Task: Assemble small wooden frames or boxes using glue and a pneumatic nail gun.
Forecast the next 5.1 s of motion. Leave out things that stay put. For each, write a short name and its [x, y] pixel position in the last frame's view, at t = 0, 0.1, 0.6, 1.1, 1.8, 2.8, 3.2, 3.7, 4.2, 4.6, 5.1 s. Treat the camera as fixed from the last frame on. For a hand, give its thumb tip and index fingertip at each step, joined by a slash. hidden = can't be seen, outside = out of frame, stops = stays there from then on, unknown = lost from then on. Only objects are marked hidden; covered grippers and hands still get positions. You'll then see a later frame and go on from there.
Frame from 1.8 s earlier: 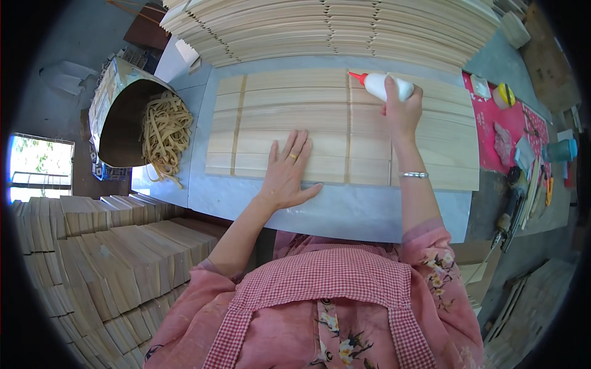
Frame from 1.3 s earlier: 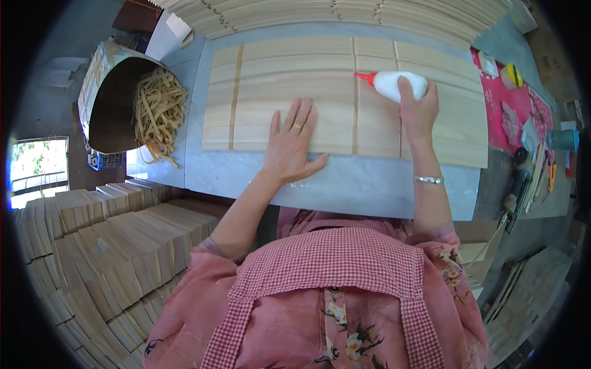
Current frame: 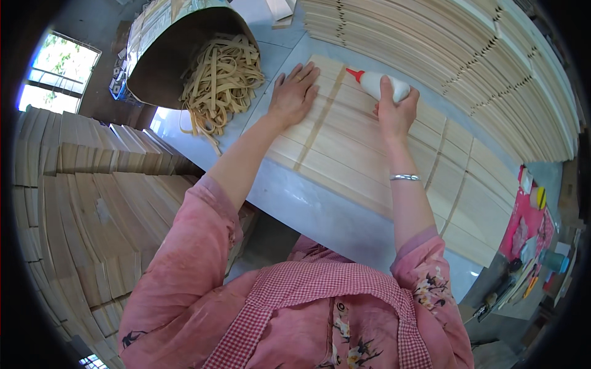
white glue bottle with red nozzle: [381, 87] [378, 84] [364, 116] [339, 171] [492, 243] [524, 210] stops
grooved wooden frame strip: [367, 200] [367, 200] [367, 200] [367, 200] [367, 200] [395, 178] [401, 182] [430, 176] [412, 181] [399, 197] [403, 203]
batch of grooved wooden strips: [392, 155] [392, 155] [392, 155] [392, 155] [392, 155] [424, 141] [429, 124] stops
left hand: [315, 90]/[316, 72] [315, 89]/[317, 73] [312, 91]/[313, 73] [307, 108]/[310, 90] [291, 108]/[295, 90] [341, 170]/[350, 139] [301, 156]/[310, 132] [327, 196]/[335, 184] [350, 194]/[366, 177] [354, 181]/[359, 172] [356, 200]/[362, 168]
right hand: [384, 81]/[399, 89] [381, 78]/[396, 87] [370, 110]/[387, 113] [344, 164]/[365, 157] [487, 248]/[496, 242] [462, 234]/[475, 217] [470, 244]/[476, 233] [480, 239]/[484, 232] [440, 241]/[440, 236] [400, 251]/[410, 249] [403, 246]/[413, 246]

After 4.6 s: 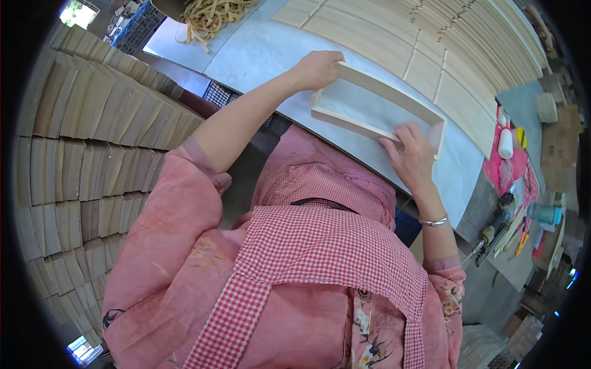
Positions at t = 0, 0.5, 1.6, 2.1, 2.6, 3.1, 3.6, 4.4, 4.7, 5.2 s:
grooved wooden frame strip: [377, 109] [380, 113] [393, 109] [375, 115] [358, 119] [379, 116] [389, 129] [381, 118] stops
tan rubber band: hidden hidden hidden hidden [230, 17] [373, 54] [346, 78] [405, 108] hidden hidden
left hand: [332, 71]/[337, 70] [334, 85]/[340, 63] [327, 119]/[343, 86] [341, 126]/[340, 116] [336, 127]/[353, 94] [324, 122]/[338, 74] [320, 123]/[337, 75] [315, 120]/[331, 73] [315, 120]/[331, 71] [316, 114]/[326, 79]
right hand: [384, 139]/[394, 135] [387, 138]/[397, 136] [306, 87]/[316, 76] [213, 47]/[217, 39] [245, 10]/[246, 10] [363, 54]/[365, 57] [338, 92]/[349, 96] [446, 171]/[453, 148] [444, 160]/[447, 132] [437, 159]/[440, 137]

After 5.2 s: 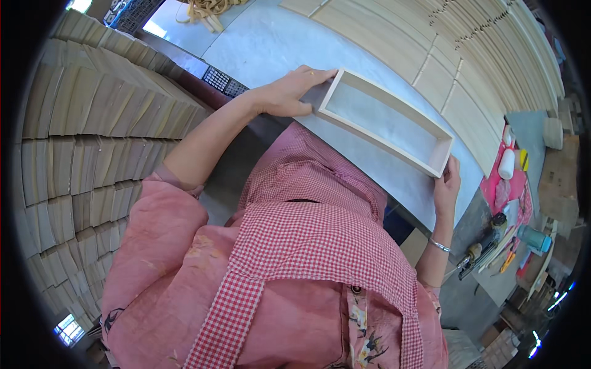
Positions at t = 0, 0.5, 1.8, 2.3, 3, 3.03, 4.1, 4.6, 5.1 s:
white glue bottle with red nozzle: [507, 163] [507, 163] [507, 163] [507, 163] [507, 163] [507, 163] [507, 163] [522, 175] [412, 135]
left hand: [318, 111]/[332, 75] [320, 96]/[317, 101] [321, 81]/[331, 72] [318, 103]/[325, 85] [421, 46]/[421, 38] [422, 46]/[422, 39] [411, 93]/[415, 86] [393, 169]/[408, 159] [382, 169]/[396, 157]
right hand: [436, 170]/[442, 149] [435, 168]/[441, 150] [450, 175]/[455, 161] [429, 185]/[437, 171] [408, 129]/[428, 105] [407, 127]/[427, 103] [504, 165]/[512, 174] [522, 179]/[518, 184] [419, 146]/[438, 126]

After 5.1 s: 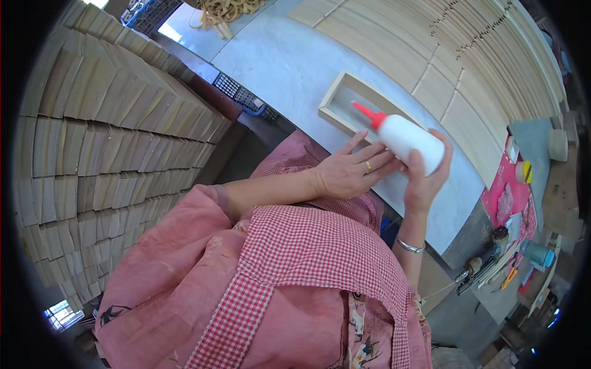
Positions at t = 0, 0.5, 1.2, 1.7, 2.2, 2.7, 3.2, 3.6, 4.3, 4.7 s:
white glue bottle with red nozzle: [406, 141] [376, 128] [392, 100] [421, 128] [455, 174] [470, 199] [456, 229] [409, 182] [399, 176] [433, 220]
left hand: [377, 177]/[392, 165] [373, 179]/[386, 170] [374, 178]/[394, 165] [374, 178]/[395, 163] [371, 179]/[392, 162] [368, 179]/[390, 161] [367, 177]/[390, 160] [366, 183]/[383, 172] [362, 181]/[373, 170] [361, 181]/[374, 168]
right hand: [413, 153]/[434, 133] [378, 141]/[402, 112] [388, 109]/[414, 90] [417, 135]/[443, 122] [450, 175]/[474, 168] [465, 202]/[488, 199] [451, 234]/[475, 229] [407, 194]/[436, 179] [393, 185]/[423, 169] [429, 225]/[456, 217]

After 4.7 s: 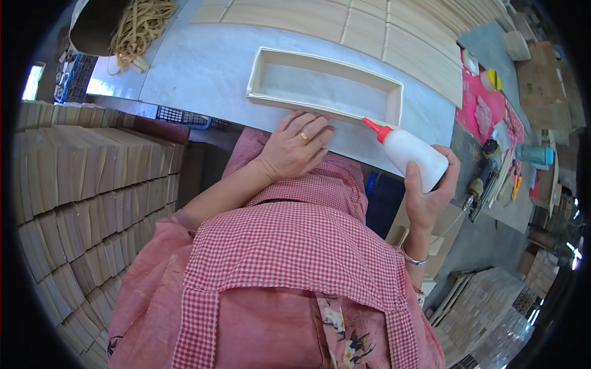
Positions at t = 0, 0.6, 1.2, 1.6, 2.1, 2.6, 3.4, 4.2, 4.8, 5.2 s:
white glue bottle with red nozzle: [412, 159] [439, 171] [487, 106] [478, 97] stops
flat rectangular wooden panel: hidden hidden hidden hidden [418, 240] [435, 262] [324, 84] [316, 85] [333, 87] [335, 88]
left hand: [323, 149]/[330, 131] [321, 148]/[329, 129] [311, 153]/[320, 132] [299, 148]/[309, 130] [297, 141]/[310, 124] [303, 147]/[317, 127] [255, 105]/[246, 89] [248, 101]/[243, 94] [241, 101]/[237, 95] [236, 102]/[231, 93]
right hand: [409, 166]/[436, 147] [437, 178]/[458, 166] [479, 106]/[491, 117] [476, 108]/[480, 112] [431, 239]/[427, 250] [424, 240]/[419, 255] [391, 124]/[378, 65] [378, 120]/[369, 71] [396, 139]/[398, 136] [395, 137]/[396, 133]

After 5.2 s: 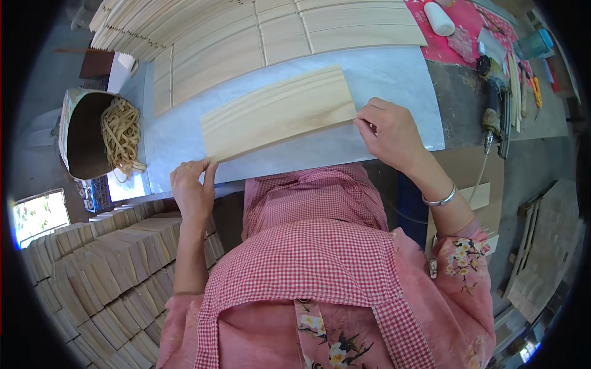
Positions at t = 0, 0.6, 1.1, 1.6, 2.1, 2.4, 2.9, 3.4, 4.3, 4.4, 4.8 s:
left hand: [214, 167]/[206, 162] [322, 134]/[306, 112] [322, 133]/[306, 113] [320, 133]/[304, 113] [320, 134]/[303, 114] [319, 132]/[303, 113] [330, 132]/[312, 114] [327, 132]/[309, 114] [330, 129]/[316, 113] stops
right hand: [365, 121]/[363, 116] [339, 81]/[339, 75] [340, 84]/[339, 77] [341, 78]/[343, 83] [353, 120]/[354, 123] [359, 126]/[359, 123] [357, 133]/[358, 132] [358, 125]/[357, 119] [335, 97]/[338, 83] [333, 94]/[337, 81] [335, 92]/[336, 79]

